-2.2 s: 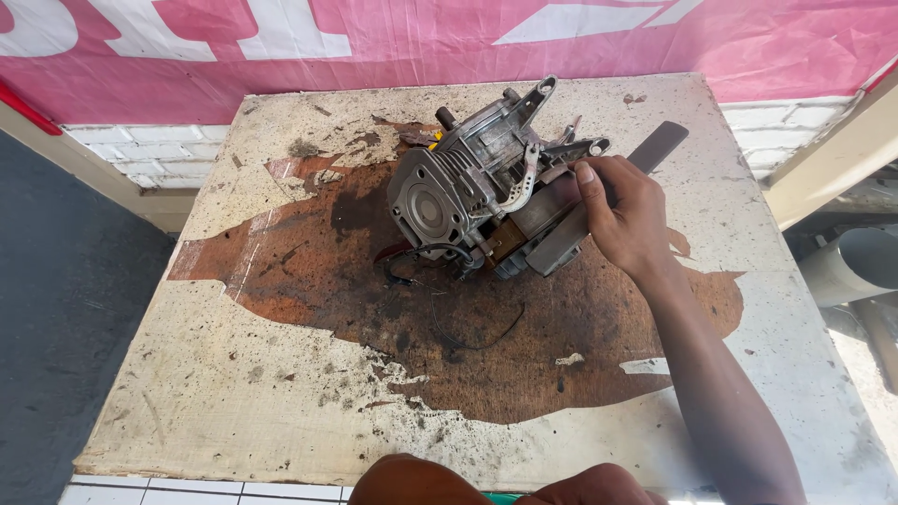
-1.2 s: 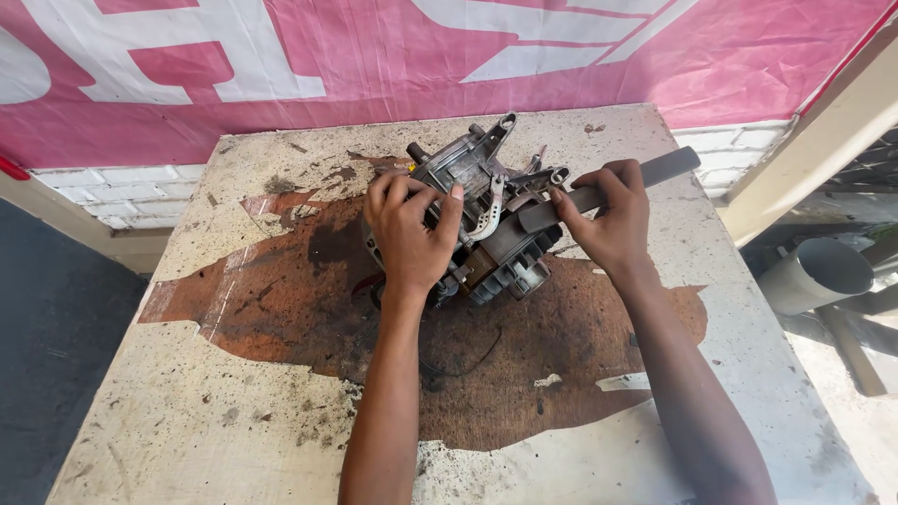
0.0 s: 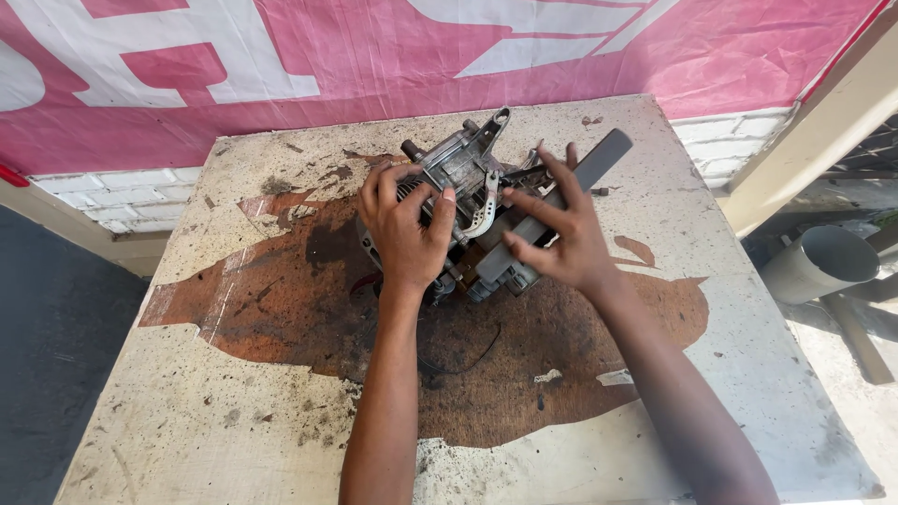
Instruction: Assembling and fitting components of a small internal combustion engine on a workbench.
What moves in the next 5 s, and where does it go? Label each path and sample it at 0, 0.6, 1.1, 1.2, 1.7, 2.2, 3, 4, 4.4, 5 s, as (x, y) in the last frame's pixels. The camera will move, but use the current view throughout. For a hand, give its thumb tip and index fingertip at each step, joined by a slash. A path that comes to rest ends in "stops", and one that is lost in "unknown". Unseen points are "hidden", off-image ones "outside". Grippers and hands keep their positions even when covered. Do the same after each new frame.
flat metal file: (553, 206) (579, 194) (561, 202) (586, 191) (558, 203) (558, 203) (567, 221) (584, 215) (575, 248) (559, 258)
right hand: (503, 234)/(504, 192) (533, 206)/(537, 171) (508, 222)/(516, 181) (537, 202)/(546, 166) (502, 230)/(508, 187) (502, 233)/(506, 189) (496, 229)/(516, 193) (560, 192)/(552, 217) (535, 209)/(548, 214) (525, 223)/(540, 214)

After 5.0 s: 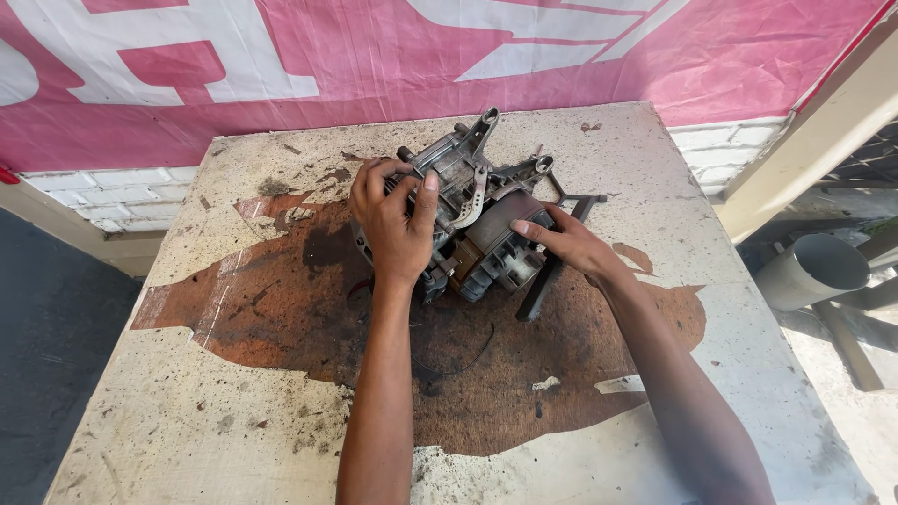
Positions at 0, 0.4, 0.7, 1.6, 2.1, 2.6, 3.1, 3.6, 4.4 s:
flat metal file: (556, 258) (563, 252) (564, 241) (565, 242) (567, 248) (561, 244) (561, 252) (601, 217) (593, 189)
right hand: (521, 222)/(537, 214) (489, 248)/(536, 198) (483, 265)/(535, 197) (503, 267)/(533, 211) (493, 254)/(531, 206) (502, 261)/(534, 193) (514, 247)/(537, 210) (634, 150)/(590, 165) (547, 190)/(566, 181)

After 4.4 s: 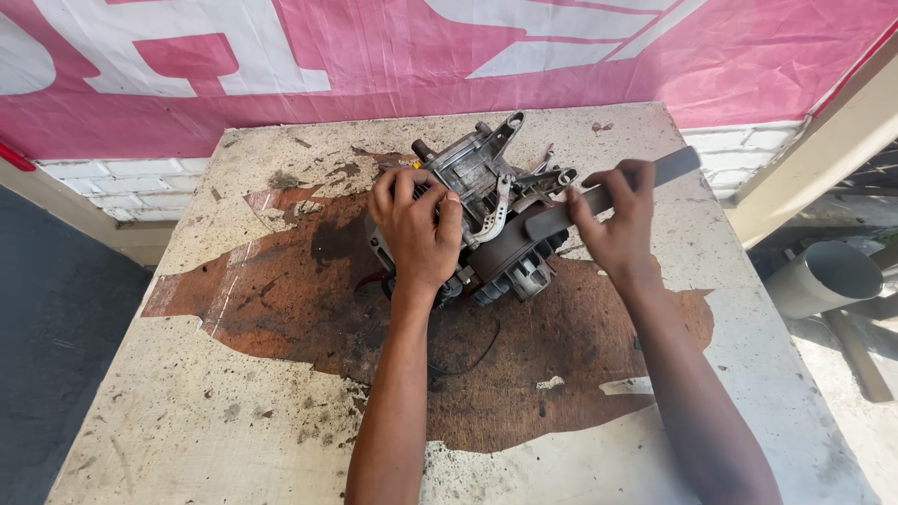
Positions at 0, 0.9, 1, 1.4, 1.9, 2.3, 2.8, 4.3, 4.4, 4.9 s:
flat metal file: (612, 194) (629, 194) (627, 194) (621, 193) (564, 233) (571, 231) (556, 241) (562, 219) (587, 210) (577, 212)
right hand: (565, 193)/(585, 184) (578, 192)/(597, 184) (580, 190)/(598, 187) (565, 190)/(578, 192) (532, 216)/(535, 221) (538, 219)/(541, 221) (517, 235)/(522, 233) (521, 226)/(539, 182) (546, 209)/(563, 162) (548, 207)/(568, 153)

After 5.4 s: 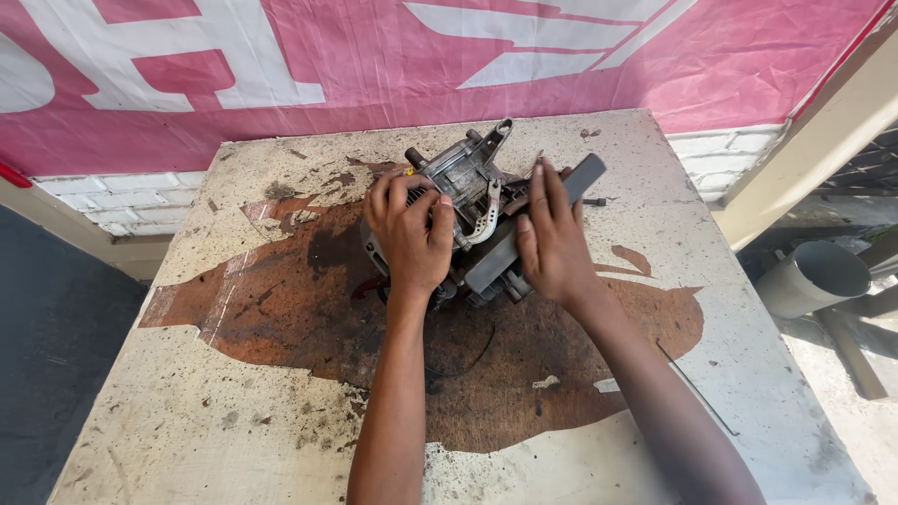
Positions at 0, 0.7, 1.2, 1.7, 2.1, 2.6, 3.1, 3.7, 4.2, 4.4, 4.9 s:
flat metal file: (535, 223) (553, 215) (558, 215) (551, 218) (546, 217) (526, 233) (523, 236) (544, 222) (560, 221) (599, 204) (586, 209)
right hand: (518, 219)/(527, 165) (523, 216)/(538, 168) (533, 212)/(550, 170) (527, 216)/(546, 172) (525, 215)/(547, 164) (504, 233)/(520, 175) (502, 235)/(519, 177) (527, 218)/(539, 169) (535, 211)/(557, 204) (573, 190)/(591, 191) (553, 200)/(573, 200)

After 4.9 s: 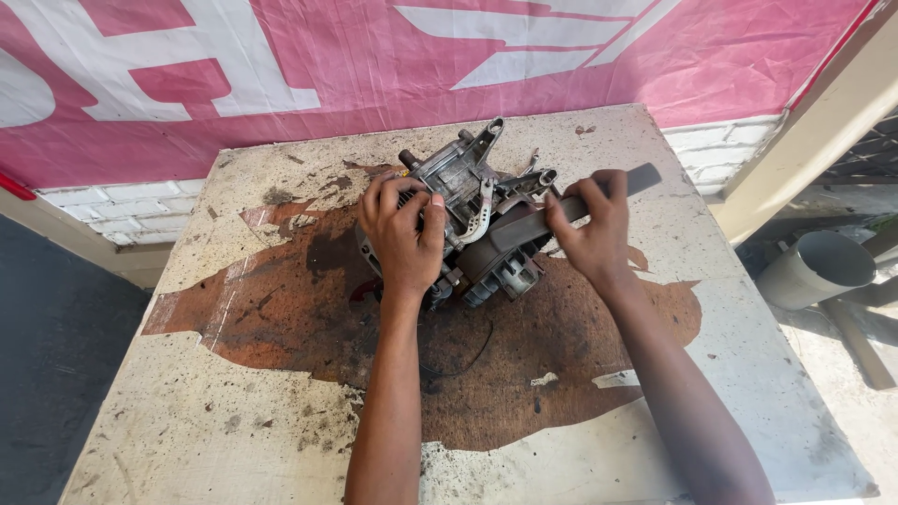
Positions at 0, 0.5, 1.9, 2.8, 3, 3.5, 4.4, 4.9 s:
flat metal file: (577, 208) (557, 217) (588, 198) (582, 203) (582, 208) (596, 202) (577, 202) (570, 203)
right hand: (543, 200)/(564, 199) (533, 207)/(553, 205) (548, 194)/(570, 192) (534, 208)/(572, 195) (537, 209)/(572, 201) (552, 202)/(583, 199) (522, 220)/(556, 203) (515, 222)/(550, 202)

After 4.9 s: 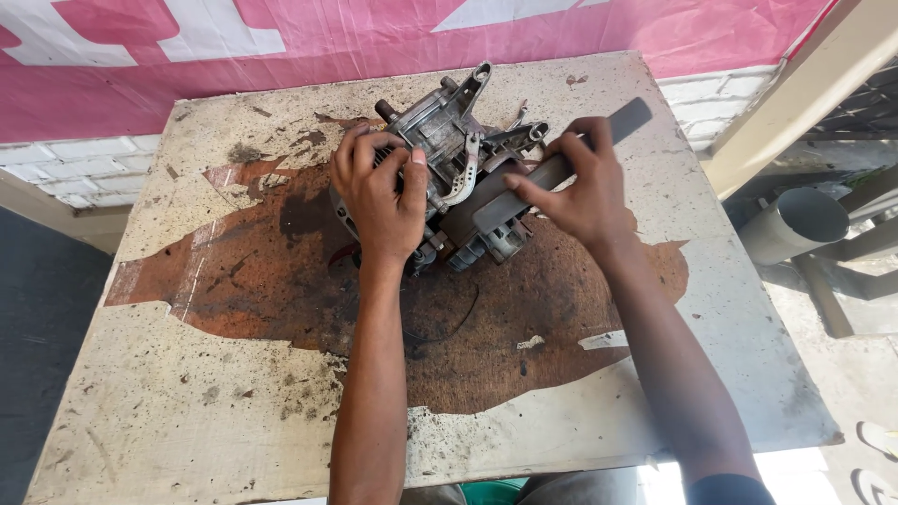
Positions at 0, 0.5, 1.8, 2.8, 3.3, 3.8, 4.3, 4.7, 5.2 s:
flat metal file: (561, 166) (558, 170) (610, 156) (582, 163) (566, 170) (549, 176) (549, 178) (573, 165) (560, 171)
right hand: (502, 186)/(540, 165) (505, 183)/(544, 164) (520, 174)/(560, 161) (532, 166)/(565, 157) (517, 174)/(550, 162) (503, 179)/(539, 169) (502, 178)/(536, 171) (516, 173)/(556, 161) (492, 194)/(532, 171)

